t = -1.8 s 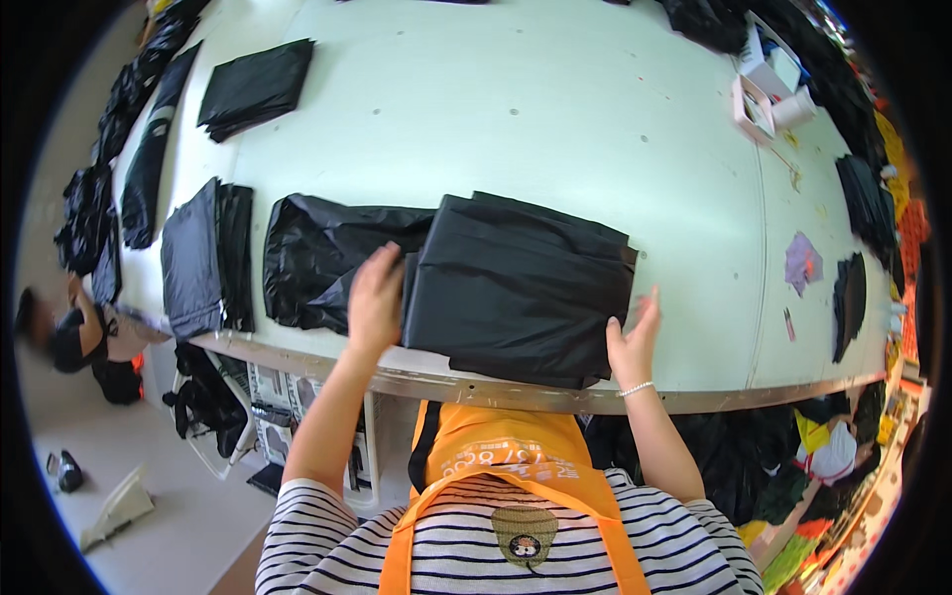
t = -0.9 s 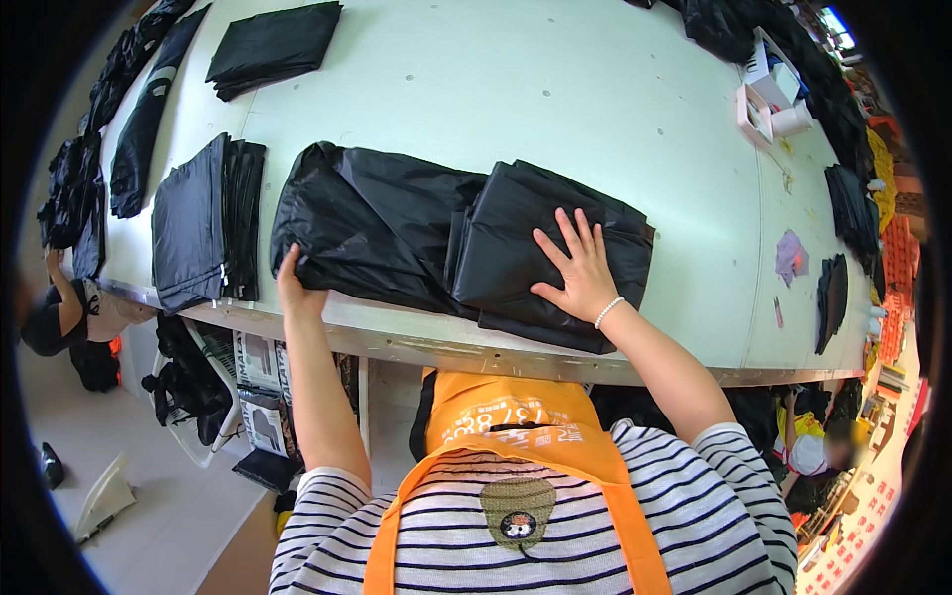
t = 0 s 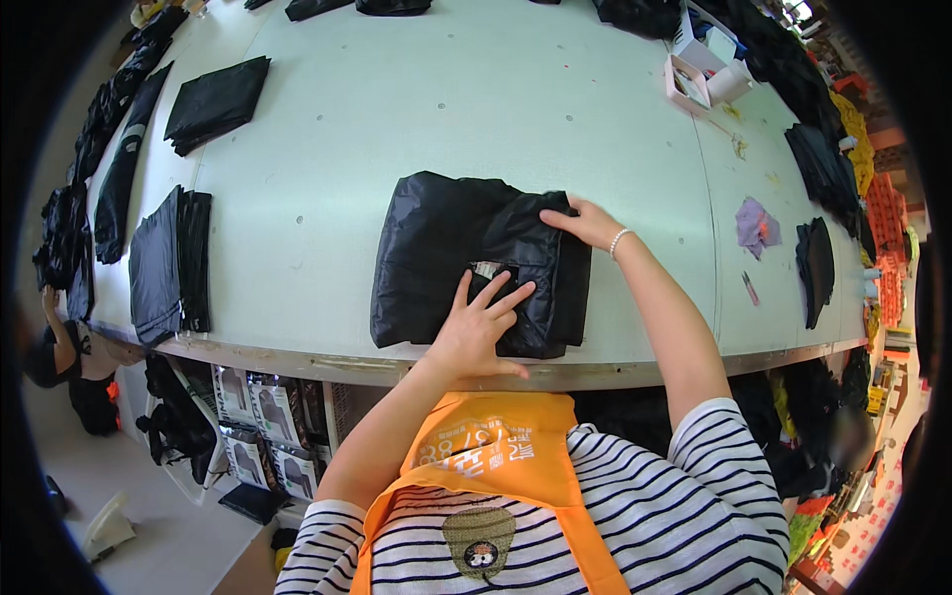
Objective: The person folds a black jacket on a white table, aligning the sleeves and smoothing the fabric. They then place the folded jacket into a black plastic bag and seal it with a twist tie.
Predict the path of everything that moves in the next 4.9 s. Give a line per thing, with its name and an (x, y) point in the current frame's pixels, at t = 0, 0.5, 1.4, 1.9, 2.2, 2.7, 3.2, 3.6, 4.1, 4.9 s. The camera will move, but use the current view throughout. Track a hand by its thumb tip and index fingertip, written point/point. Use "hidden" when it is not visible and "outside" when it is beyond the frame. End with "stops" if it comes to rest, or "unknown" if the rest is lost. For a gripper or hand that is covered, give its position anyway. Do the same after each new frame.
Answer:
folded black jacket: (479, 268) (454, 309) (450, 318) (450, 309) (440, 314) (443, 311) (368, 237) (351, 252) (357, 243) (454, 379)
black packaging bag with printed front: (155, 268) (155, 268) (155, 268) (155, 268) (155, 268) (155, 268) (155, 268) (155, 268) (150, 272) (308, 245)
left hand: (522, 362)/(499, 335) (467, 300)/(437, 236) (480, 335)/(454, 274) (480, 345)/(455, 272) (424, 351)/(357, 333) (427, 352)/(405, 336) (394, 302)/(377, 290) (349, 325)/(342, 313) (189, 253)/(184, 240) (355, 290)/(354, 279)
right hand: (542, 225)/(564, 195) (532, 349)/(546, 343) (460, 278)/(463, 231) (483, 245)/(497, 235) (482, 304)/(531, 256) (476, 306)/(518, 259) (355, 304)/(364, 255) (370, 302)/(355, 249) (380, 295)/(364, 246) (444, 406)/(467, 373)

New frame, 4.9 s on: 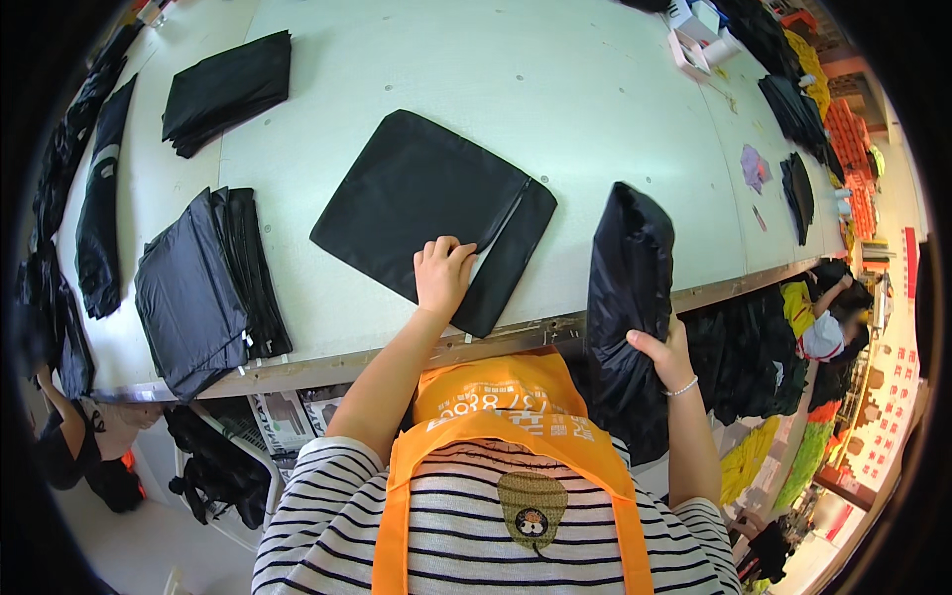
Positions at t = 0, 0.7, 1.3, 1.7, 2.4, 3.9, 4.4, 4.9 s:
folded black jacket: (631, 312) (482, 295) (500, 278) (530, 314) hidden (483, 219) (519, 235) (540, 206)
black packaging bag with printed front: (431, 216) (448, 190) (428, 175) (431, 195) (477, 174) (479, 144) (517, 156) (511, 150)
left hand: (474, 258)/(472, 247) (397, 280)/(392, 244) (434, 293)/(422, 316) (485, 336)/(477, 333) (552, 297)/(564, 286) (455, 270)/(459, 248) (495, 238)/(494, 180) (489, 254)/(563, 228)
right hand: (634, 335)/(634, 307) (523, 331)/(505, 290) (517, 299)/(508, 261) (507, 266)/(514, 255) (491, 274)/(495, 244) (520, 326)/(514, 294) (512, 283)/(497, 259) (522, 268)/(510, 243)

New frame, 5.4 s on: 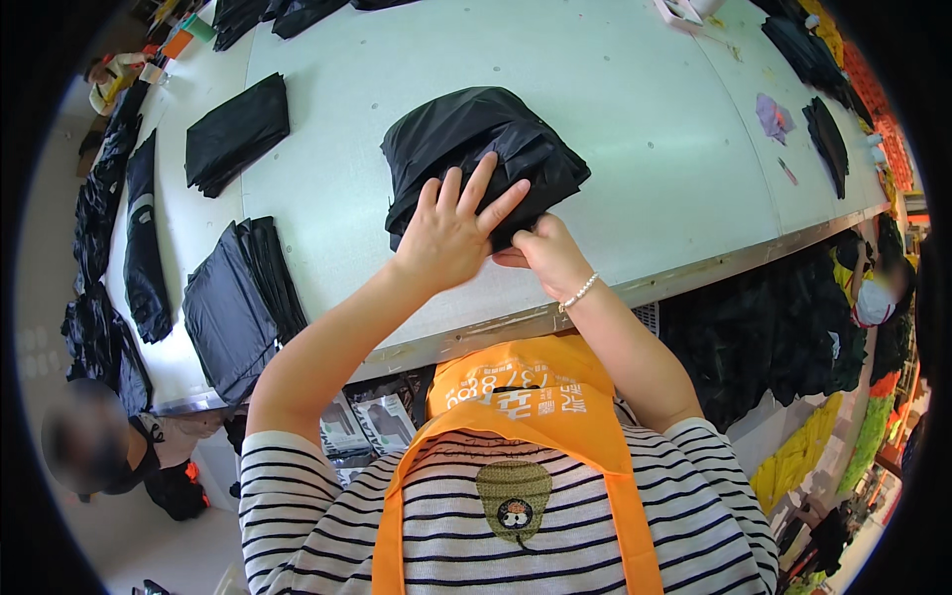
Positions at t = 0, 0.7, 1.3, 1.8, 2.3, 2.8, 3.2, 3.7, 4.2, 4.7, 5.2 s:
folded black jacket: (521, 167) (561, 144) (543, 162) (530, 175) (538, 195) (549, 183) (569, 190) hidden hidden hidden hidden
black packaging bag with printed front: (464, 134) (476, 138) (460, 193) (448, 191) (461, 201) (476, 199) (491, 209) (501, 217) (507, 219) (508, 229) (510, 216)
left hand: (480, 230)/(523, 181) (514, 194)/(569, 154) (529, 255)/(537, 242) (523, 213)/(528, 196) (536, 224)/(535, 164) (536, 249)/(559, 217) (566, 246)/(581, 219) (558, 211)/(559, 166) (551, 175)/(544, 142) (558, 154)/(552, 156) (555, 154)/(547, 157)
right hand: (511, 234)/(497, 218) (524, 220)/(530, 209) (582, 236)/(582, 234) (516, 295)/(517, 286) (535, 275)/(538, 277) (554, 288)/(554, 287) (576, 288)/(580, 287) (582, 181)/(584, 180) (564, 183)/(567, 174) (567, 157)/(569, 157) (579, 280)/(585, 278)

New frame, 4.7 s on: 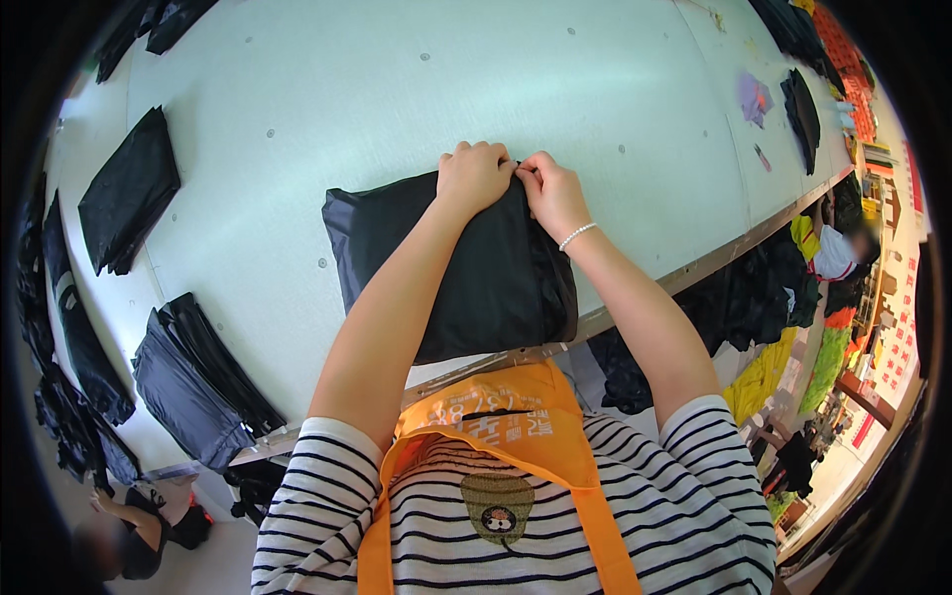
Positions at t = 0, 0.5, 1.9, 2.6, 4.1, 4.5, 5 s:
black packaging bag with printed front: (454, 268) (455, 258) (464, 369) (442, 544) hidden hidden hidden
black hooded jacket with mesh lining: hidden hidden hidden hidden (653, 374) (652, 359) (705, 421)
left hand: (508, 167)/(500, 166) (504, 163)/(492, 164) (447, 419)/(408, 424) (461, 529)/(457, 524) (507, 392)/(496, 389) (634, 384)/(646, 349) (682, 421)/(670, 406)
right hand: (520, 173)/(522, 173) (540, 332)/(547, 330) (544, 300)/(516, 276) (451, 546)/(420, 533) (636, 383)/(643, 382) (655, 358)/(652, 353) (722, 450)/(720, 440)

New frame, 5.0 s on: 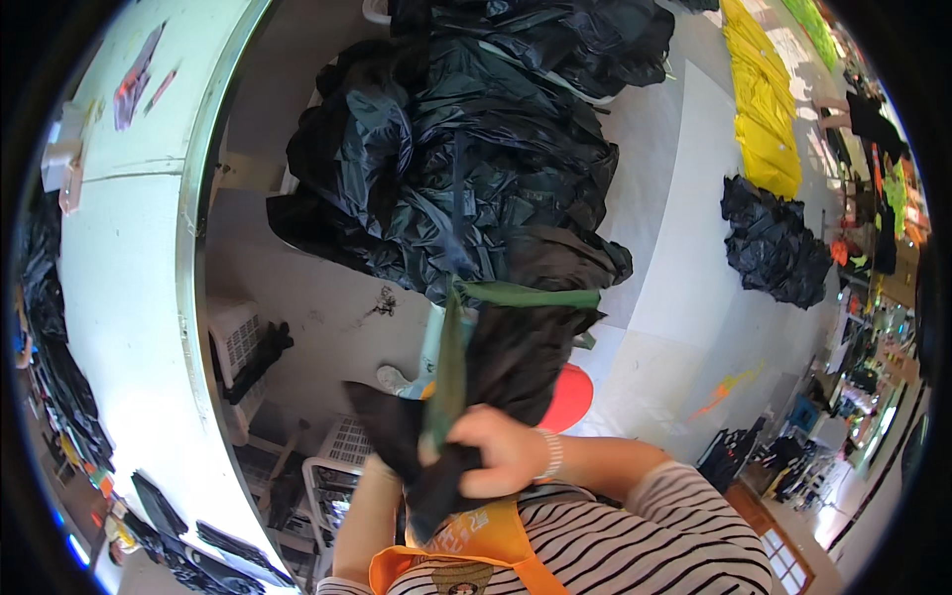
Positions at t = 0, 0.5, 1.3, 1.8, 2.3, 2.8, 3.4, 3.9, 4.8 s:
black hooded jacket with mesh lining: (498, 372) (411, 480) (263, 539) (260, 589) (300, 593) outside (316, 590) outside (123, 507)
left hand: (451, 405)/(445, 379) (302, 470)/(293, 447) (286, 547)/(276, 519) (278, 559)/(272, 539) (274, 560)/(260, 541) (280, 561)/(253, 546) (286, 483)/(243, 482) (234, 556)/(226, 557) (134, 523)/(136, 520)
right hand: (460, 479)/(442, 460) (348, 465)/(322, 437) (317, 436)/(321, 421) (220, 572)/(200, 558) outside (225, 593)/(208, 584) outside unknown

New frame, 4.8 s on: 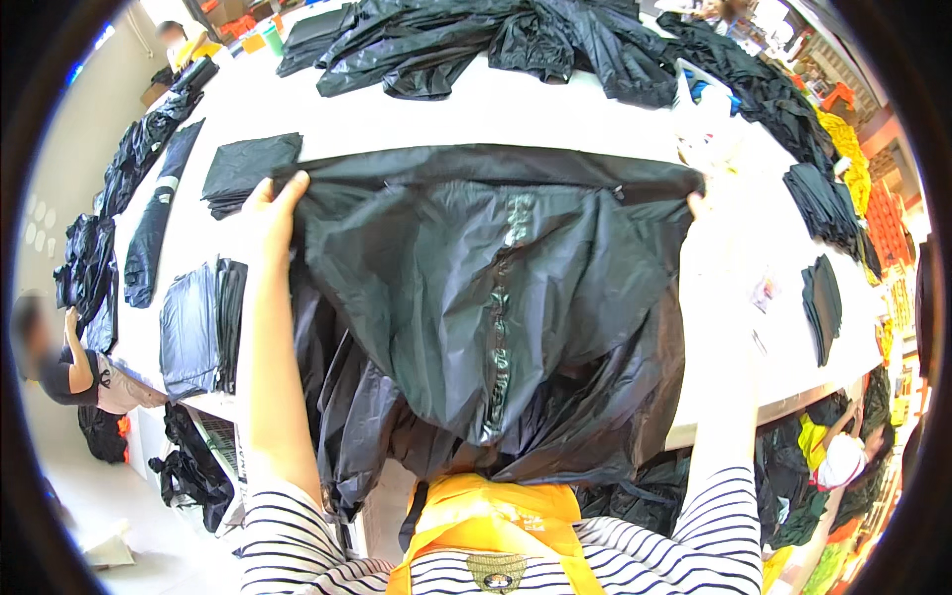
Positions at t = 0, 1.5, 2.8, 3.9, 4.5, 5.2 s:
black hooded jacket with mesh lining: (491, 312) (507, 333) (517, 321) (526, 307) (493, 311) (433, 315)
small thread snips: hidden (757, 340) (627, 252) (617, 243) (515, 299) (405, 202)
left hand: (301, 181)/(297, 180) (423, 293)/(419, 284) (598, 249)/(606, 238) (603, 252)/(603, 250) (384, 317)/(384, 323) (417, 246)/(413, 240)
right hand: (689, 203)/(695, 178) (733, 341)/(741, 323) (613, 271)/(622, 264) (607, 259)/(612, 255) (511, 320)/(505, 304) (416, 221)/(424, 223)

